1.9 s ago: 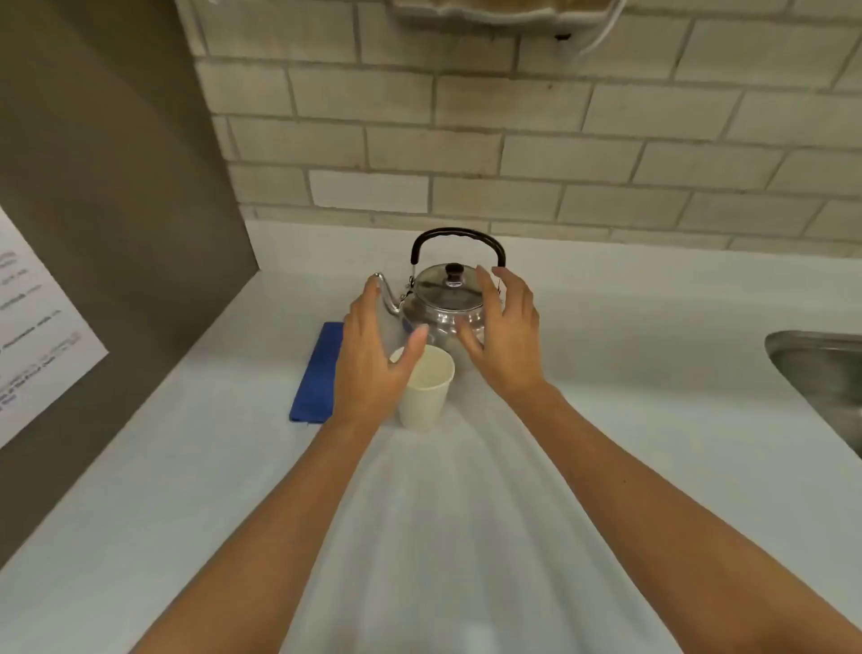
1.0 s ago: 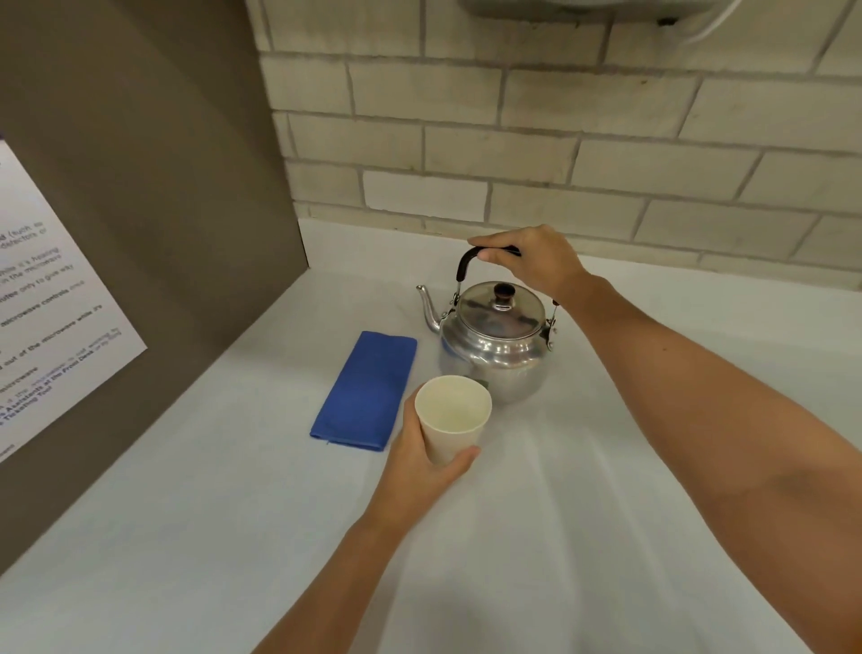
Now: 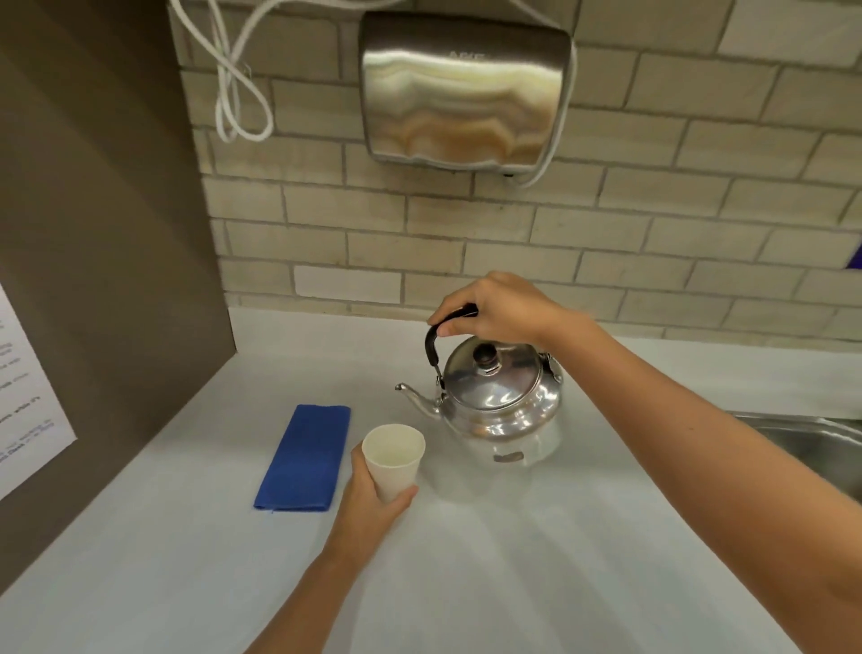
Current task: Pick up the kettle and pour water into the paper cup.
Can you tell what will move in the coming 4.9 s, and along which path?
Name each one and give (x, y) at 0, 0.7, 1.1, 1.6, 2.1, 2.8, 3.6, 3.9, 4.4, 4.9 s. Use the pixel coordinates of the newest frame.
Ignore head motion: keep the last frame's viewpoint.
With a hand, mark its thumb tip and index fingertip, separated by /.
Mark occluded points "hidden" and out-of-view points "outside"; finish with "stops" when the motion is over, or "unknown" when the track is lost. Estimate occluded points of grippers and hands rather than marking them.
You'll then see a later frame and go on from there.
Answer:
silver kettle with black handle: (501, 401) (523, 409) (522, 409) (521, 410) (524, 404) (527, 399) (522, 399) (520, 402) (518, 418) (461, 389)
right hand: (436, 330)/(427, 321) (419, 362)/(413, 353) (412, 369)/(405, 360) (407, 371)/(403, 362) (411, 367)/(408, 361) (410, 365)/(405, 356) (403, 369)/(399, 359) (404, 368)/(400, 361) (429, 361)/(420, 353) (427, 309)/(421, 302)

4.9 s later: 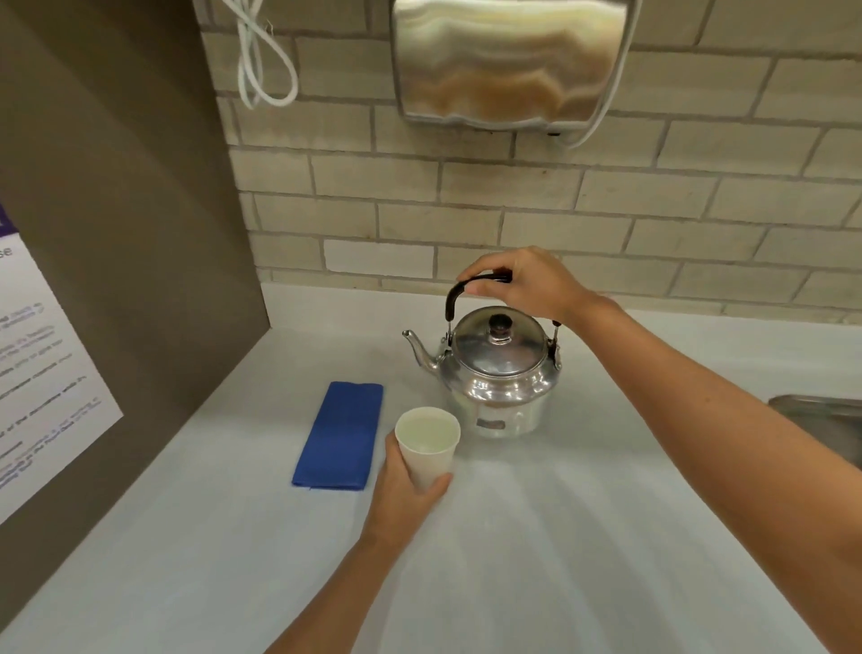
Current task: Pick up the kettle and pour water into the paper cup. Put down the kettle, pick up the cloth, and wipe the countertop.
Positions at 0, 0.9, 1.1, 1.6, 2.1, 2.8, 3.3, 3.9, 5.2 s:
silver kettle with black handle: (500, 372) (450, 377) stops
folded blue cloth: (339, 436) (339, 436) (339, 436) (339, 436) (346, 433) (364, 592) outside (513, 499) (309, 555)
left hand: (455, 474)/(409, 421) (456, 476)/(410, 425) (456, 478)/(413, 424) (345, 461)/(351, 423) (359, 415)/(365, 389) (386, 553)/(379, 501) (436, 599)/(401, 545) (531, 469)/(513, 435) (335, 518)/(312, 481)
right hand: (464, 287)/(457, 280) (429, 305)/(426, 301) (438, 306)/(434, 280) (476, 501)/(489, 472) (472, 514)/(487, 478) (494, 514)/(495, 480) (535, 505)/(522, 476) (565, 492)/(553, 471) (516, 508)/(519, 480)

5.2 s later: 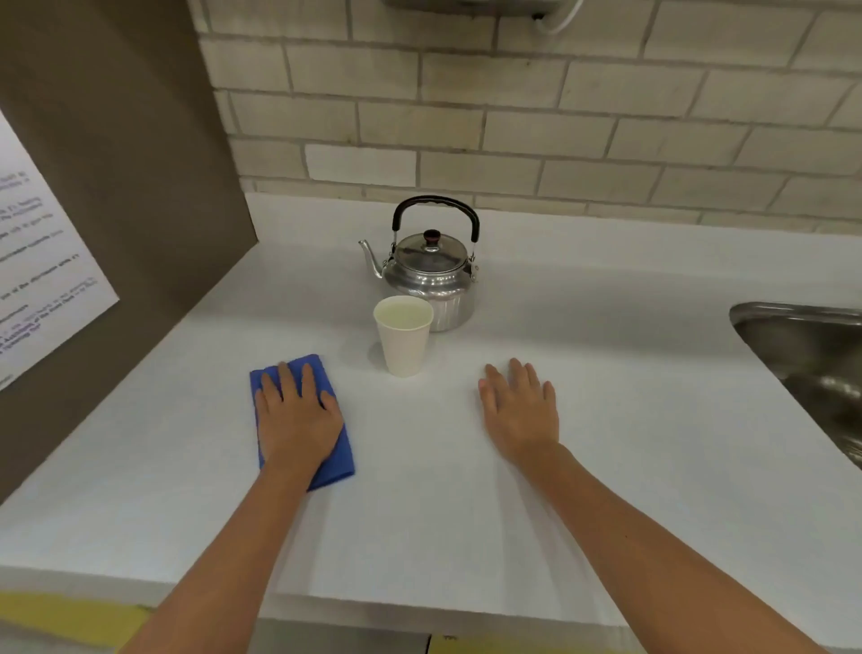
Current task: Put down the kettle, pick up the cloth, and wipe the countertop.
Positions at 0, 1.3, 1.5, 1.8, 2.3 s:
folded blue cloth: (300, 421) (338, 358) (295, 341) (317, 363) (289, 363)
left hand: (322, 390)/(301, 361) (358, 342)/(361, 314) (315, 324)/(317, 299) (343, 345)/(341, 316) (311, 343)/(302, 316)

